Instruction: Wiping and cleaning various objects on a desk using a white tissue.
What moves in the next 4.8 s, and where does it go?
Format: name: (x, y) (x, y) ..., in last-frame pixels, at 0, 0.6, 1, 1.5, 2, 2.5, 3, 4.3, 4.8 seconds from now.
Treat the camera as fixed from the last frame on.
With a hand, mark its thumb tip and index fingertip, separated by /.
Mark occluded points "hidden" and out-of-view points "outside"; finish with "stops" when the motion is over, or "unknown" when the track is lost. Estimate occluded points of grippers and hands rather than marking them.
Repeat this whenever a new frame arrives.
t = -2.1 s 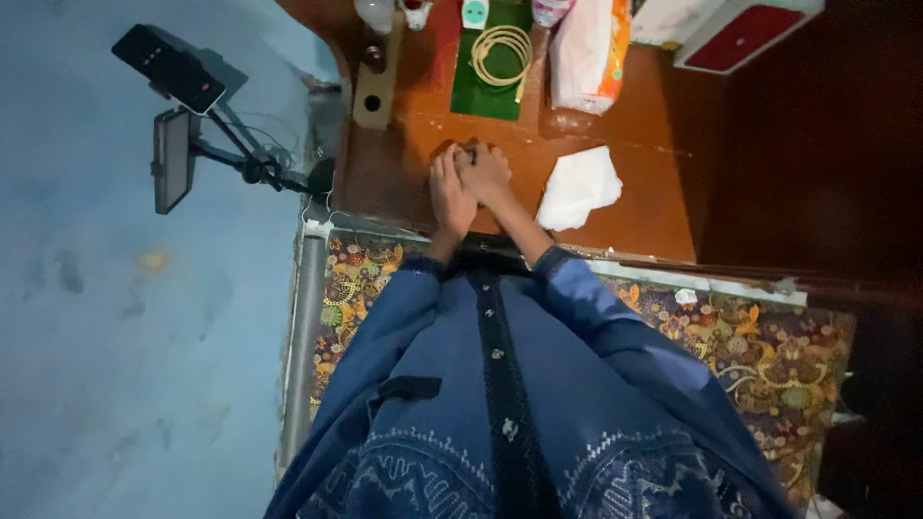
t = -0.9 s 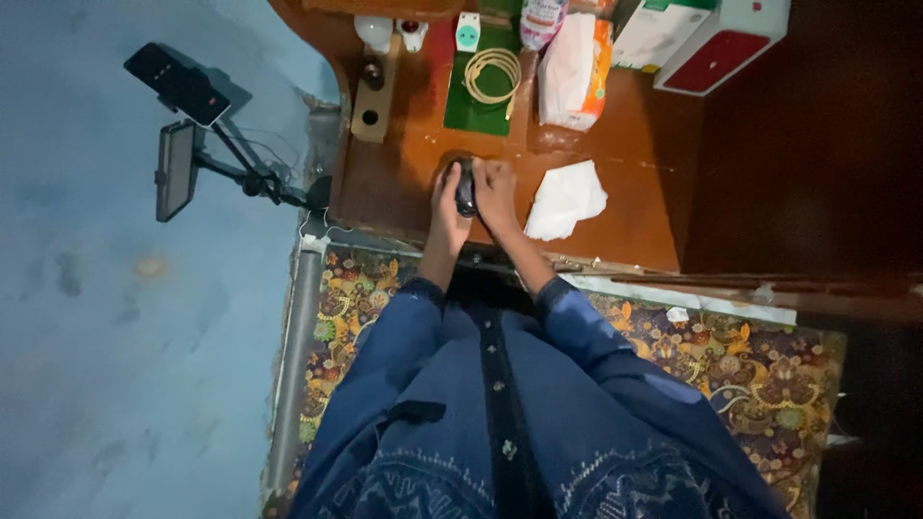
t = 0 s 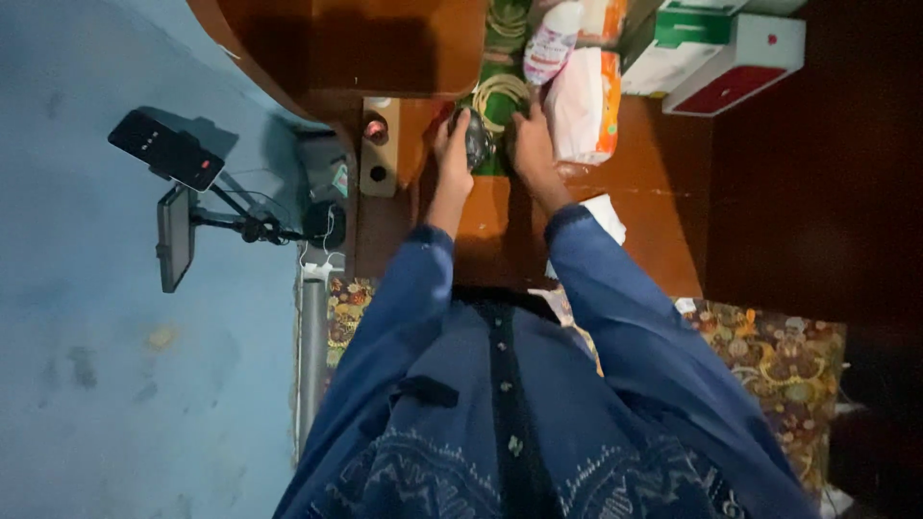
black computer mouse: (475, 140) (472, 130) (463, 135) (464, 134) (473, 128) (475, 153) (509, 218) (594, 264) (562, 239)
white tissue: (604, 221) (604, 221) (604, 221) (604, 221) (604, 221) (604, 221) (574, 226) (580, 247) (578, 246)
coiled beige cable: (502, 101) (499, 90) (499, 82) (507, 81) (496, 86) stops
left hand: (464, 112)/(462, 113) (471, 104)/(470, 98) (458, 112)/(458, 105) (452, 113)/(455, 108) (468, 108)/(465, 107) (462, 134)/(472, 134) (497, 197)/(503, 193) (569, 250)/(558, 234) (522, 218)/(513, 210)
right hand: (514, 116)/(529, 87) (503, 124)/(515, 90) (490, 91)/(499, 66) (460, 58)/(460, 39) (498, 114)/(512, 93) (534, 158)/(543, 139) (579, 211)/(583, 191) (602, 233)/(591, 229) (601, 232)/(570, 238)

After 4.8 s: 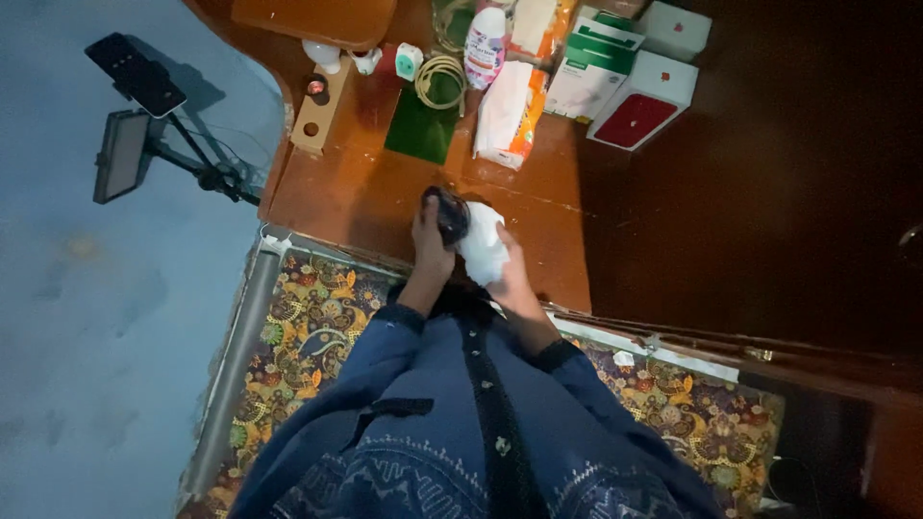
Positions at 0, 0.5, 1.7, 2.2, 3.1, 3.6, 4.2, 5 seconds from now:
black computer mouse: (448, 216) (430, 201) (353, 102) (353, 91) (367, 87) stops
white tissue: (483, 242) (507, 239) (525, 240) stops
left hand: (430, 200)/(431, 196) (424, 182)/(428, 180) (365, 136)/(352, 100) (357, 141)/(351, 104) (494, 352)/(516, 334) outside outside outside
right hand: (500, 229)/(472, 229) (520, 215)/(540, 192) (363, 111)/(368, 90) (379, 146)/(377, 128) (521, 382)/(537, 371) outside outside outside

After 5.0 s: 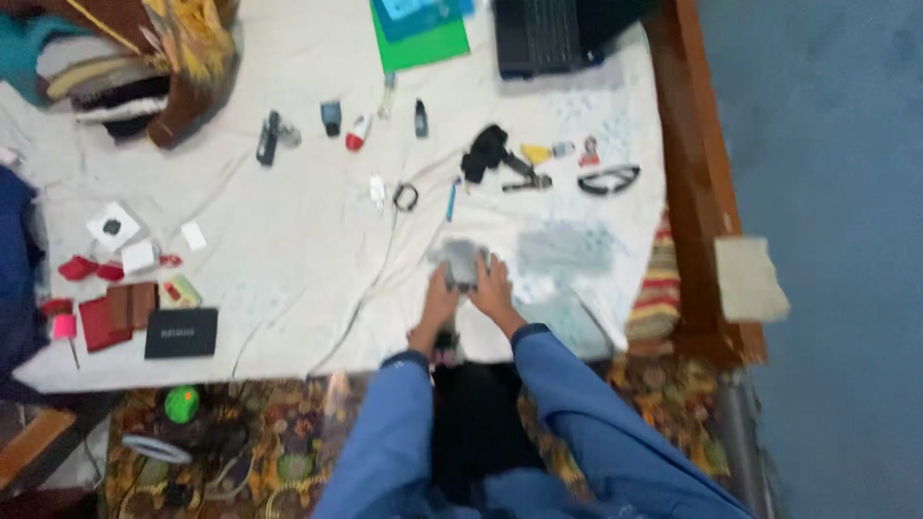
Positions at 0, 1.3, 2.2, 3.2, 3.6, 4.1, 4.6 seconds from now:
gray octopus plush toy: (461, 262) (592, 511) outside outside outside outside outside
left hand: (459, 283)/(443, 257) outside outside outside outside outside outside
right hand: (471, 287)/(479, 248) outside outside outside outside outside outside

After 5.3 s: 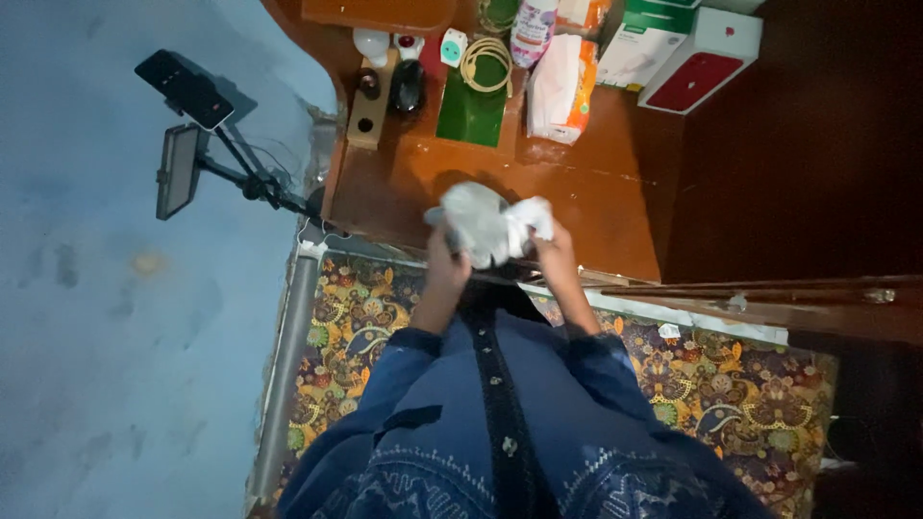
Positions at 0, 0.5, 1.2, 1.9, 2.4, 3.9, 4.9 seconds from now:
white tissue: (528, 223) (511, 215) (481, 203) (538, 179) (518, 195) stops
gray octopus plush toy: (473, 222) (468, 212) (450, 206) (496, 168) (629, 195) (399, 165) (418, 160)
left hand: (452, 222)/(463, 212) (442, 209)/(455, 197) (423, 212)/(444, 193) (454, 189)/(468, 164) (562, 173)/(592, 182) (367, 176)/(353, 160) (407, 176)/(409, 148)
right hand: (532, 233)/(527, 222) (506, 232)/(504, 213) (486, 223)/(475, 196) (557, 187)/(543, 174) (665, 180)/(662, 167) (437, 172)/(441, 153) (419, 177)/(448, 146)

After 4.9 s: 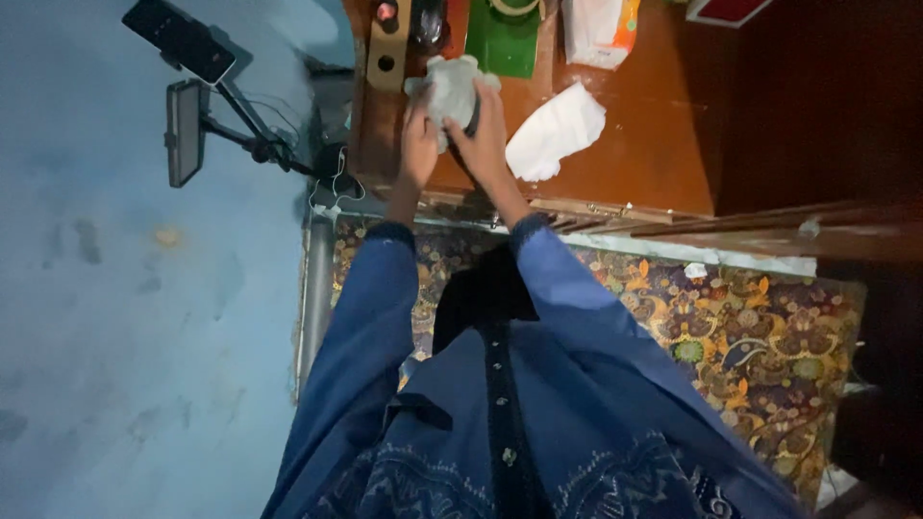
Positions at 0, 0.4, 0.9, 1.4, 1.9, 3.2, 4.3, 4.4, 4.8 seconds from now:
pink crochet flower in pot: hidden hidden hidden hidden outside outside (436, 478) (444, 463) (459, 394)
left hand: (431, 118)/(431, 87) (441, 103)/(433, 72) (451, 148)/(441, 115) (717, 392)/(756, 384) outside outside (450, 505)/(408, 475) (463, 477)/(426, 449) (492, 396)/(468, 370)
right hand: (448, 117)/(477, 78) (447, 122)/(477, 84) (462, 150)/(470, 112) (757, 464)/(790, 460) outside outside (445, 457)/(434, 446) (458, 447)/(447, 432) (491, 368)/(484, 353)

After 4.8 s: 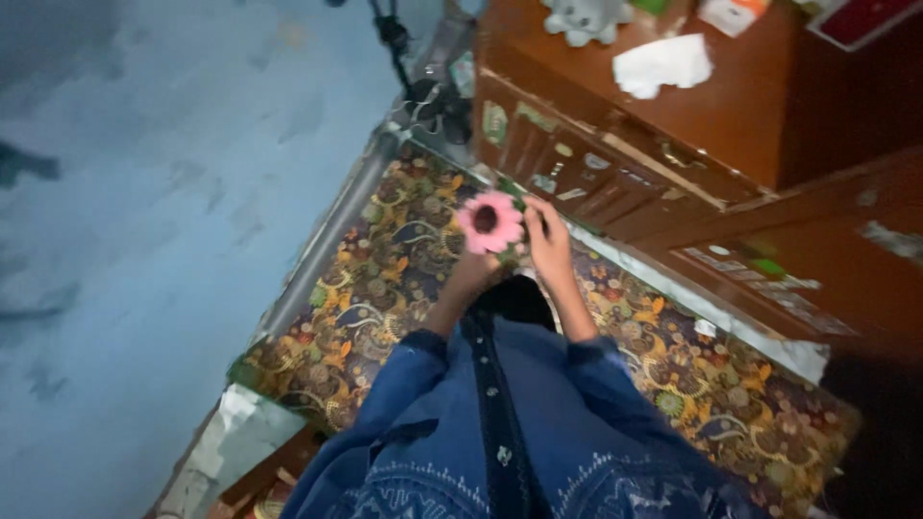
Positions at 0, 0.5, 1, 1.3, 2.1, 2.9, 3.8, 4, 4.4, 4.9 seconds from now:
white tissue: (662, 65) (663, 60) (652, 68) (637, 24) (676, 78) (707, 106) stops
pink crochet flower in pot: (490, 223) (548, 138) (596, 84) (606, 59) outside outside (803, 91) (830, 71) (854, 17) (854, 17)
left hand: (511, 254)/(505, 212) (570, 173)/(559, 156) (592, 121)/(583, 85) (606, 110)/(602, 64) (671, 57)/(664, 28) (775, 65)/(766, 21) (776, 109)/(782, 91) (784, 105)/(786, 90) (718, 80)/(729, 61) (545, 150)/(549, 105)
right hand: (527, 212)/(526, 201) (624, 89)/(653, 69) (641, 76)/(656, 62) (649, 48)/(656, 13) (679, 91)/(671, 78) (759, 61)/(797, 37) (726, 149)/(732, 149) (754, 121)/(755, 122) (768, 111)/(804, 108) (595, 108)/(595, 78)

